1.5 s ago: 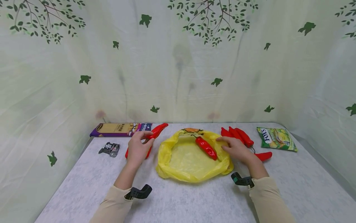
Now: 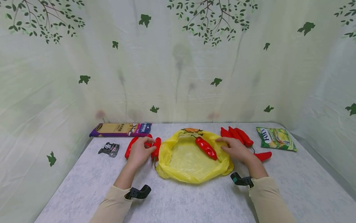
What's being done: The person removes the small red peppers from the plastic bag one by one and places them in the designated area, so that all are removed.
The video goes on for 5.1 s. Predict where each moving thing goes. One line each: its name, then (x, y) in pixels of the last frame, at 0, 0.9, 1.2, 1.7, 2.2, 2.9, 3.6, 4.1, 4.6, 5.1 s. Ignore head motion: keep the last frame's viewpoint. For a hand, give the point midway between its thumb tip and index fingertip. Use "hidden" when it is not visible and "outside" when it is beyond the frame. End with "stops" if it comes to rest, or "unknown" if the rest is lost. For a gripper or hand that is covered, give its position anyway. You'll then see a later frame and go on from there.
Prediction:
small red pepper: (206, 147) (206, 147) (206, 147) (206, 147) (206, 147) (206, 149) (204, 152) (204, 153) (199, 152) (189, 149)
left hand: (151, 144) (164, 138) (174, 137) (189, 140) (195, 143) (197, 147) (195, 149) (195, 151) (191, 150) (179, 149)

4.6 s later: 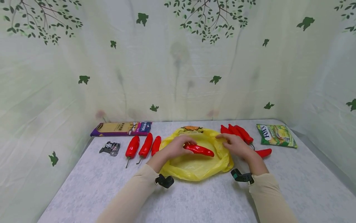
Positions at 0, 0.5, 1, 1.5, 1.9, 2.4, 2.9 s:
small red pepper: (199, 150) (188, 148) (174, 153) (157, 155) (145, 157) (140, 166) (139, 171)
left hand: (190, 149) (179, 147) (164, 153) (147, 156) (135, 157) (130, 164) (130, 168)

